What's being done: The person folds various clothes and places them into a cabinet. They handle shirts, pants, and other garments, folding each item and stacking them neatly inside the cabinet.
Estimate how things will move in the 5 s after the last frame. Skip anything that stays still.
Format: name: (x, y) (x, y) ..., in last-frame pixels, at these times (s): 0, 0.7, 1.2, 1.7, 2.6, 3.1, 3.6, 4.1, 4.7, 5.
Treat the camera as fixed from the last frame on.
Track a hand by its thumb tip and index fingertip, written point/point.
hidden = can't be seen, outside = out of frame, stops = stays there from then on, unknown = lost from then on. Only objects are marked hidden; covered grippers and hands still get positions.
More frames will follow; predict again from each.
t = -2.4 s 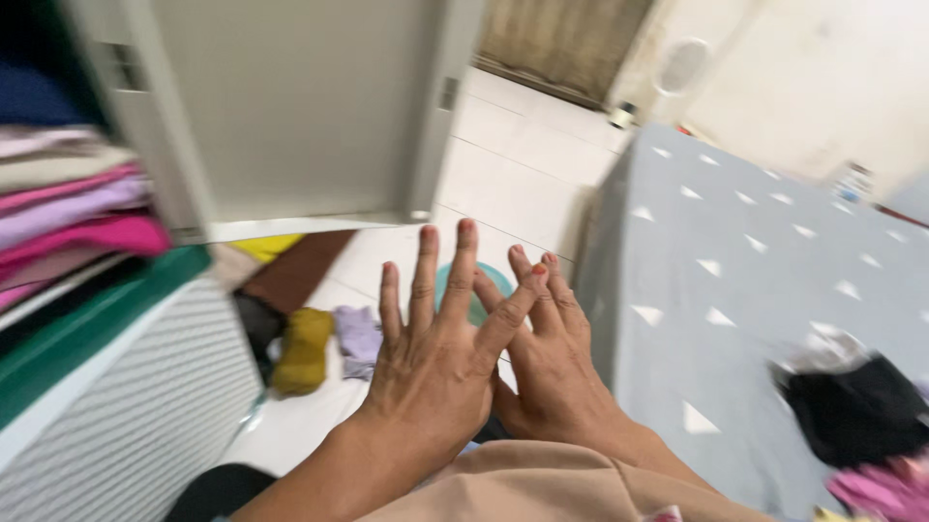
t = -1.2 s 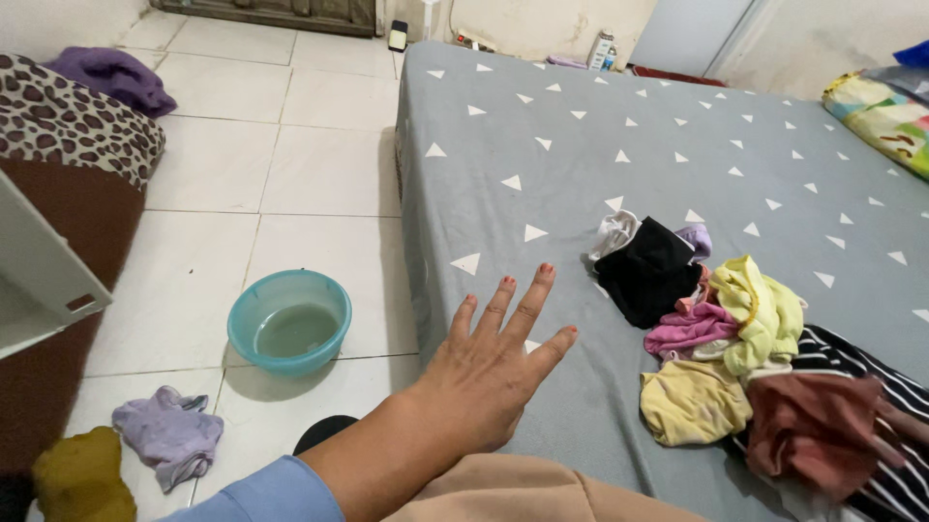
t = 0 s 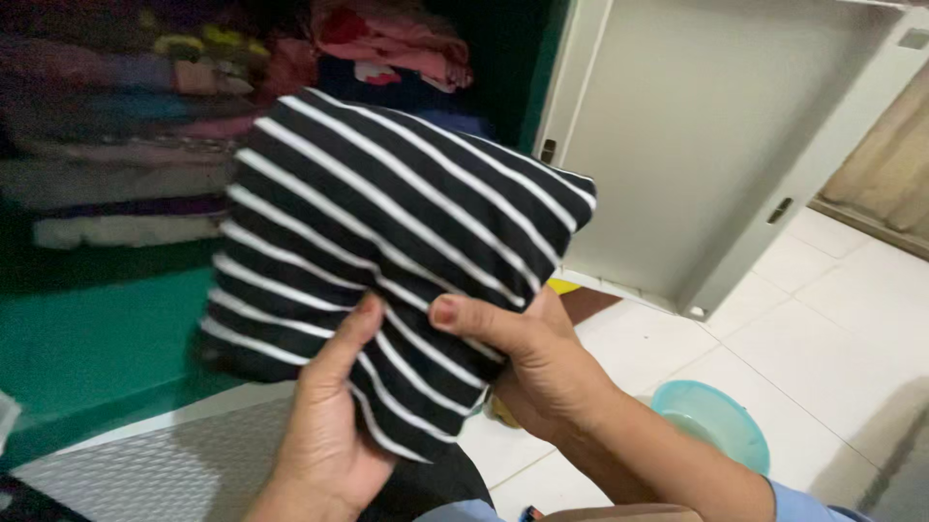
black and white striped garment: (399, 261) (414, 59) (405, 82) (423, 86) (463, 84) stops
left hand: (360, 316)/(397, 319) (333, 1)/(354, 34) (359, 39)/(313, 44) (403, 87)/(377, 45) (703, 211)/(731, 185) outside outside outside outside outside
right hand: (455, 299)/(465, 238) (500, 43)/(489, 45) (404, 106)/(410, 45) (422, 140)/(472, 65) (847, 381)/(845, 349) outside outside outside outside outside

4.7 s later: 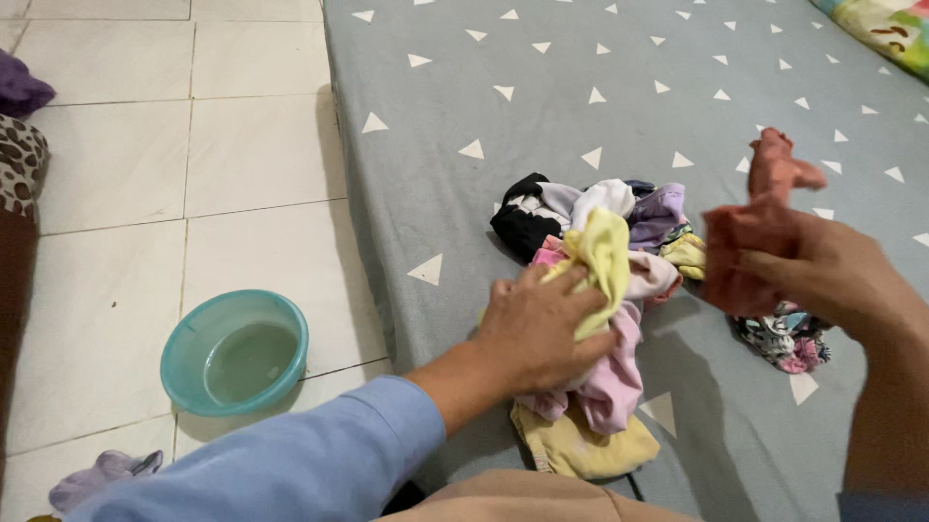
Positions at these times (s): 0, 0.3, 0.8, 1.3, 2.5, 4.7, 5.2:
bundle of rust, yellow and pink clothes: (595, 326) (607, 340) (584, 358) (602, 368) hidden hidden hidden
left hand: (608, 343)/(597, 299) (622, 438)/(604, 393) (574, 279)/(500, 274) (587, 332)/(508, 340) unknown
right hand: (737, 260)/(750, 252) (608, 260)/(606, 271) (581, 406)/(569, 337) (622, 304)/(609, 291) unknown

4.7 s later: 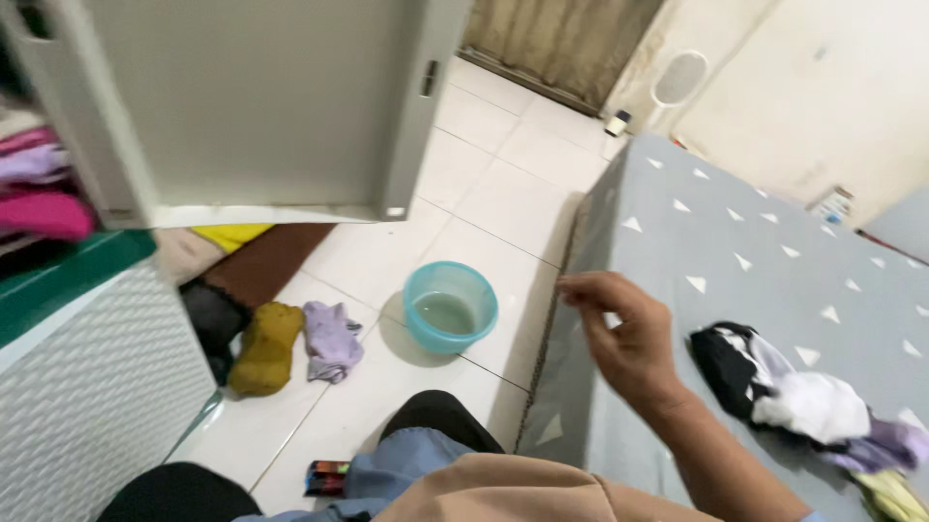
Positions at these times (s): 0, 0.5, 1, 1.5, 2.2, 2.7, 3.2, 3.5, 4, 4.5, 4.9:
bundle of black, lilac and floral clothes: (806, 403) (806, 403) (831, 402) (814, 393) (731, 389) (697, 364) (609, 347) (410, 396) hidden hidden hidden
right hand: (586, 303)/(569, 290) outside outside (864, 407)/(854, 396) (862, 388)/(852, 379) (744, 386)/(733, 349) (654, 342)/(632, 328) (545, 299)/(518, 293) unknown

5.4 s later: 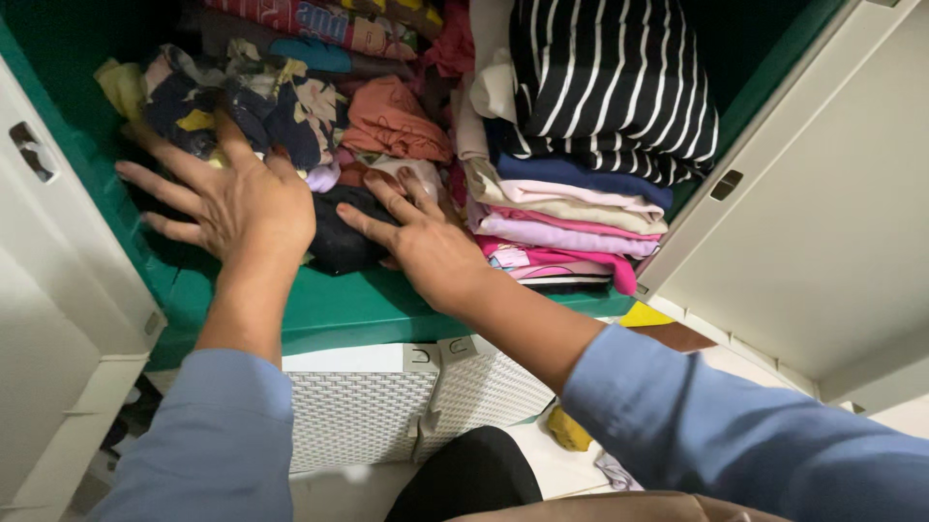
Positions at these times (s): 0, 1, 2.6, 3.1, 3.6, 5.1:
bundle of black, lilac and floral clothes: (269, 138) (322, 142) hidden hidden hidden hidden
right white woven-pattern cabinet door: (827, 210) (827, 210) (681, 120) (657, 166) (628, 209) (628, 209)
left white woven-pattern cabinet door: (51, 304) (151, 298) hidden hidden (274, 233) (274, 233)
mustard yellow cloth: (568, 428) (568, 428) (568, 428) (568, 428) (568, 428) (725, 487)
left hand: (280, 158)/(218, 105) (301, 57)/(307, 47) unknown
right hand: (383, 262)/(333, 208) outside (550, 222)/(641, 113) (534, 320)/(588, 228) (689, 436)/(702, 404) outside

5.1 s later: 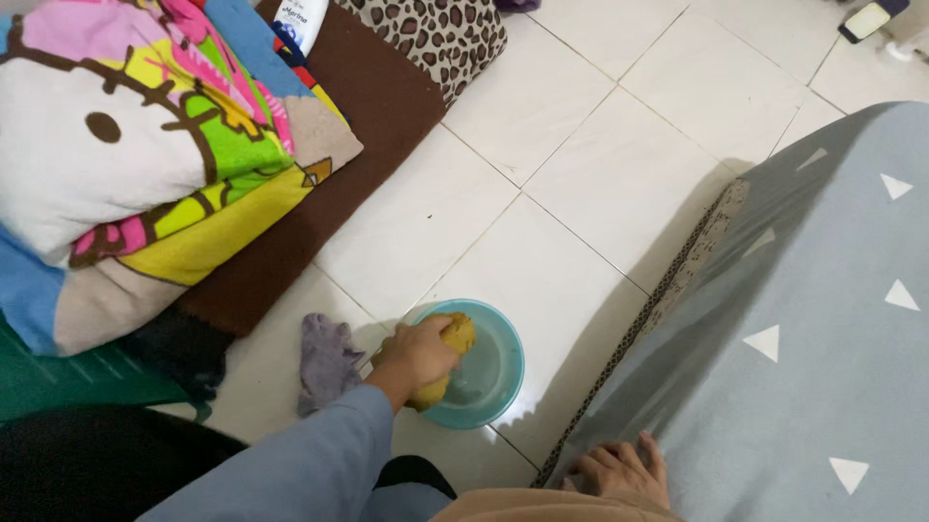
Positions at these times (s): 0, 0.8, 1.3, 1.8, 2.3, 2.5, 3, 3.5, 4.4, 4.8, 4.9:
mustard yellow cloth: (443, 355) (414, 354) (150, 433) hidden hidden hidden hidden hidden hidden hidden hidden
left hand: (455, 358)/(444, 315) (426, 346)/(419, 331) outside/(43, 446) unknown
right hand: (566, 487)/(580, 469) (576, 475)/(596, 461) (594, 470)/(611, 451) outside outside outside outside outside unknown

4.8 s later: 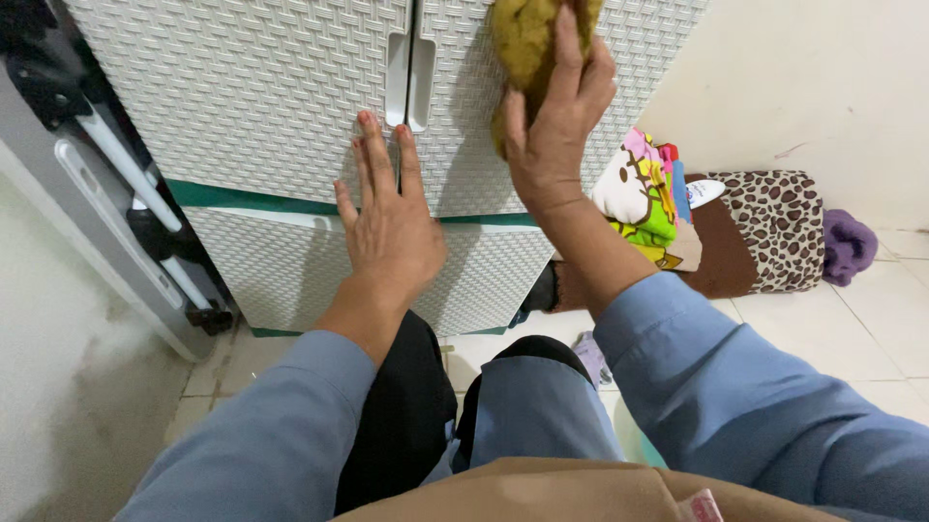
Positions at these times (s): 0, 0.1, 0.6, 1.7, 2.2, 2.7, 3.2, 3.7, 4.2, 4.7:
mustard yellow cloth: (537, 58) (488, 81) (573, 55) (501, 24) (481, 207) (556, 108) (413, 193) outside (325, 211) (284, 145)
left hand: (428, 220)/(398, 125) (427, 221)/(398, 123) (415, 227)/(392, 126) (408, 232)/(396, 124) (405, 225)/(391, 120) (403, 229)/(393, 123) (394, 168)/(340, 116) (169, 42)/outside (302, 228)/(318, 196) (313, 193)/(303, 158)
right hand: (514, 98)/(559, 28) (485, 141)/(502, 76) (572, 108)/(590, 44) (508, 73)/outside (494, 220)/(476, 202) (537, 148)/(565, 97) (418, 197)/(419, 162) (441, 138)/(450, 58) (447, 177)/(444, 81) (458, 207)/(449, 125)

